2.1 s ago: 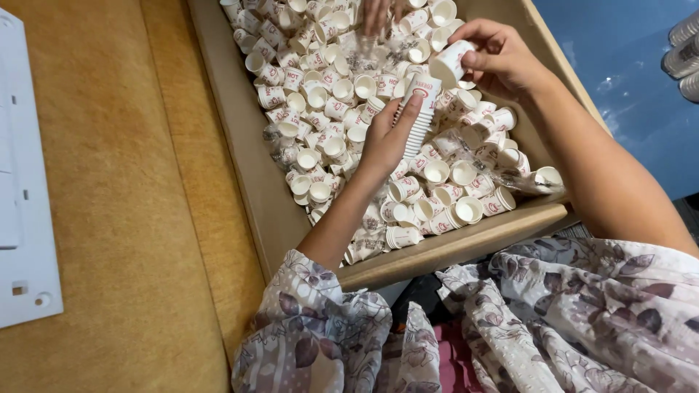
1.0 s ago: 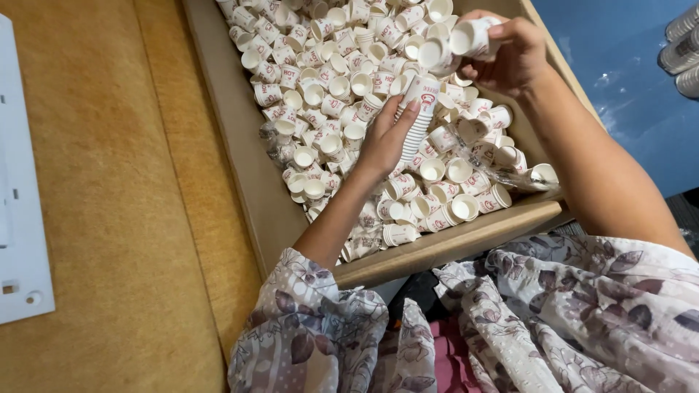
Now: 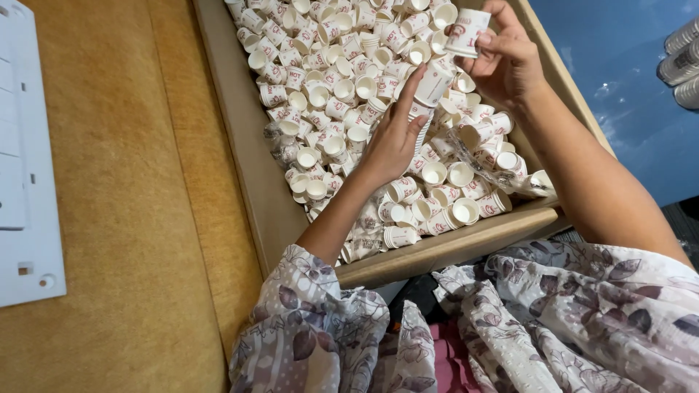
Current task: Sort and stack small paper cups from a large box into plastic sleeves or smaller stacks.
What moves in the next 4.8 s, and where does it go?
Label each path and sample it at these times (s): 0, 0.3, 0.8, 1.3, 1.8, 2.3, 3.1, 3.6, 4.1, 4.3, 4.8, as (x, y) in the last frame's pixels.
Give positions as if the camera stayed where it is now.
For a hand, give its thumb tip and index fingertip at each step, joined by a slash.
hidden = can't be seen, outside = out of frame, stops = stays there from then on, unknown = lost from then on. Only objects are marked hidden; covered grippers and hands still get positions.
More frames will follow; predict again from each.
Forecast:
tall stack of paper cups: (421, 115) (417, 120) (409, 97) (408, 99) (416, 100) (421, 114) (422, 115) (436, 129) (434, 125) (422, 113) (397, 88)
pair of white paper cups: (466, 34) (429, 83) hidden hidden hidden hidden hidden hidden hidden hidden hidden
handful of white paper cups: hidden hidden hidden (456, 70) (490, 75) (462, 69) (471, 77) (477, 86) (452, 87) (451, 50) hidden
left hand: (421, 116)/(421, 66) (423, 109)/(401, 66) (411, 97)/(396, 54) (410, 99)/(397, 56) (406, 114)/(416, 67) (419, 119)/(423, 77) (418, 126)/(416, 96) (435, 132)/(432, 107) (432, 125)/(425, 87) (422, 114)/(416, 82) (397, 93)/(382, 53)
right hand: (480, 44)/(474, 20) (448, 81)/(443, 58) (423, 131)/(420, 107) (446, 75)/(441, 62) (500, 72)/(480, 58) (448, 59)/(448, 47) (458, 46)/(437, 52) (447, 68)/(441, 72) (440, 79)/(441, 70) (462, 33)/(442, 36) (430, 76)/(422, 45)

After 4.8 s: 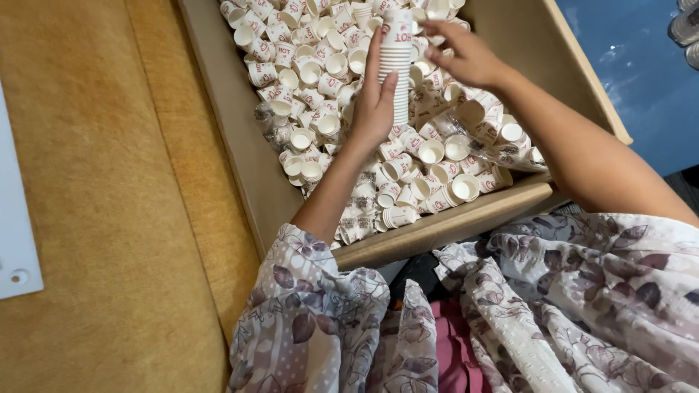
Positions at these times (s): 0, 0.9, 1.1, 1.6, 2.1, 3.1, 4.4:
tall stack of paper cups: (394, 68) (405, 76) (413, 86) (413, 81) (418, 105) (412, 77) (405, 75)
handful of white paper cups: hidden (437, 27) (450, 11) outside (433, 58) (432, 19) hidden
left hand: (394, 73)/(377, 30) (402, 80)/(389, 36) (410, 88)/(404, 45) (409, 88)/(402, 45) (419, 102)/(408, 61) (406, 89)/(399, 44) (404, 87)/(387, 37)
right hand: (428, 54)/(418, 21) (429, 51)/(429, 41) (458, 5)/outside (447, 22)/(459, 1) (427, 45)/(427, 35) (441, 34)/outside (445, 62)/(452, 33)

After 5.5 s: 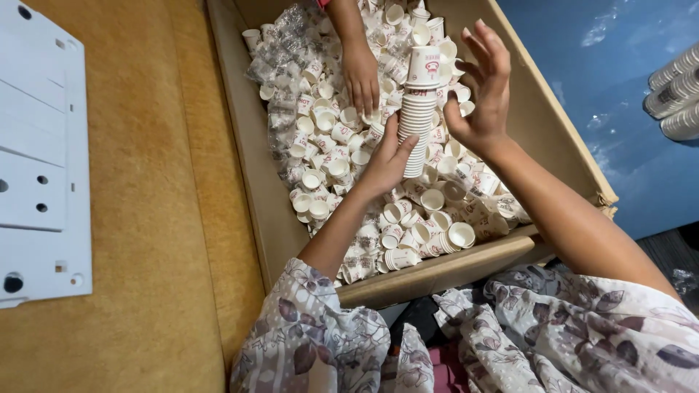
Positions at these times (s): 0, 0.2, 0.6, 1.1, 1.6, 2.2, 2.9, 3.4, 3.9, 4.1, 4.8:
tall stack of paper cups: (417, 118) (413, 109) (413, 112) (469, 99) outside outside outside (693, 153) (693, 152) (693, 154) outside
clear plastic sleeve: (481, 199) (481, 199) (481, 199) (481, 199) (481, 199) (481, 199) (481, 199) (509, 181) (514, 172) (547, 147) (595, 155)
left hand: (414, 134)/(402, 109) (411, 128)/(396, 102) (410, 133)/(390, 107) (419, 132)/(407, 102) (434, 205)/(441, 165) (424, 190)/(424, 177) (426, 169)/(428, 153) (456, 154)/(452, 149) (446, 148)/(451, 140) (458, 124)/(466, 114) (560, 149)/(603, 128)
right hand: (451, 93)/(470, 47) (439, 121)/(446, 51) (414, 153)/(437, 61) (433, 153)/(476, 62) (633, 147)/outside (628, 179)/(680, 154) (620, 181)/(675, 152) (611, 173)/(667, 154) (610, 173)/(668, 154) (614, 176)/(677, 152) (678, 169)/(632, 154)

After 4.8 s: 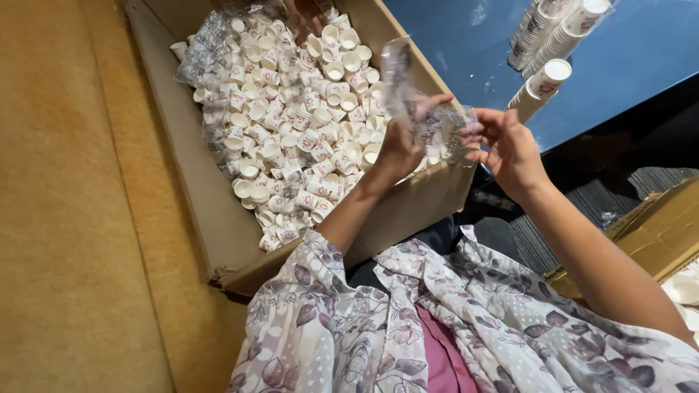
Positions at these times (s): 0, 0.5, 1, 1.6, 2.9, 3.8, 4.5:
tall stack of paper cups: (537, 93) (537, 93) (537, 93) (537, 93) (520, 100) (359, 194) (352, 149)
clear plastic sleeve: (424, 109) (485, 122) (497, 128) (585, 59) (545, 109) (382, 200) (373, 158)
left hand: (426, 117)/(447, 94) (451, 120)/(454, 126) (477, 102)/(474, 108) (534, 64)/(525, 71) (470, 75)/(461, 78) (345, 125)/(338, 127) (340, 107)/(344, 106)
right hand: (506, 114)/(480, 111) (495, 133)/(490, 127) (535, 111)/(519, 121) (606, 79)/(601, 84) (495, 89)/(492, 92) (365, 135)/(362, 147) (390, 85)/(386, 98)

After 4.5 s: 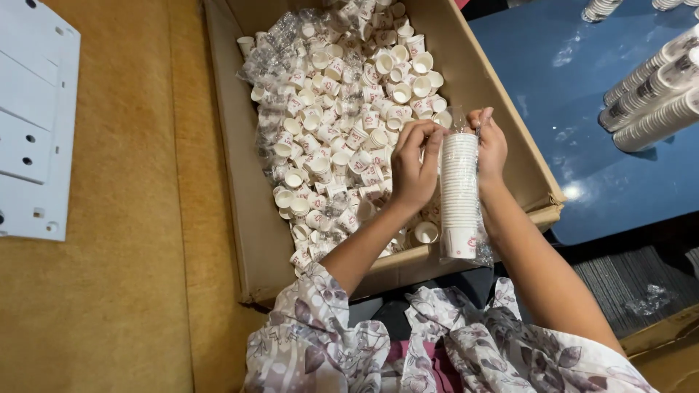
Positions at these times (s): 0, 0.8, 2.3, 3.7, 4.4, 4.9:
tall stack of paper cups: (460, 194) (446, 198) (433, 195) (455, 199) (441, 158) (458, 145)
clear plastic sleeve: (463, 199) (448, 201) (434, 198) (457, 201) (443, 160) (460, 146)
left hand: (435, 133)/(437, 132) (467, 146)/(449, 162) (418, 128)/(436, 119) (440, 135)/(449, 151) (392, 117)/(408, 133) (390, 120)/(411, 125)
right hand: (483, 115)/(474, 128) (474, 111)/(464, 125) (451, 124)/(465, 117) (486, 115)/(475, 107) (449, 131)/(447, 107) (425, 138)/(443, 111)

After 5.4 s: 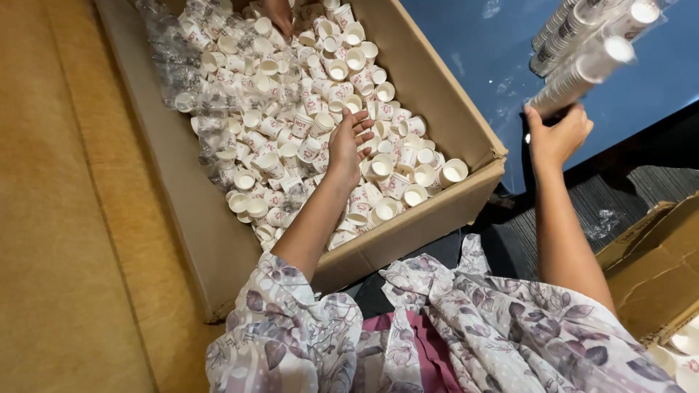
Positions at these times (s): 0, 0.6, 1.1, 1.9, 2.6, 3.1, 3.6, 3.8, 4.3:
tall stack of paper cups: (577, 79) (604, 34) (545, 67) (545, 67) hidden hidden hidden hidden hidden
clear plastic sleeve: (579, 79) (606, 34) (545, 67) (545, 67) hidden hidden hidden hidden hidden
short stack of paper cups: hidden hidden hidden hidden (358, 154) (343, 105) (321, 147) (324, 150) (317, 133)
left hand: (346, 110)/(366, 115) (340, 112)/(363, 118) (290, 104)/(317, 104) (273, 133)/(297, 135) (321, 138)/(321, 134) (317, 128)/(324, 141) (316, 133)/(322, 142) (323, 132)/(299, 128) (322, 137)/(303, 131)
right hand: (529, 109)/(564, 100) (548, 76)/(588, 71) (537, 100)/(566, 79) (339, 160)/(342, 159) (339, 155)/(343, 155) (329, 76)/(330, 94) (298, 108)/(299, 125) (303, 113)/(301, 128) (366, 111)/(370, 99)

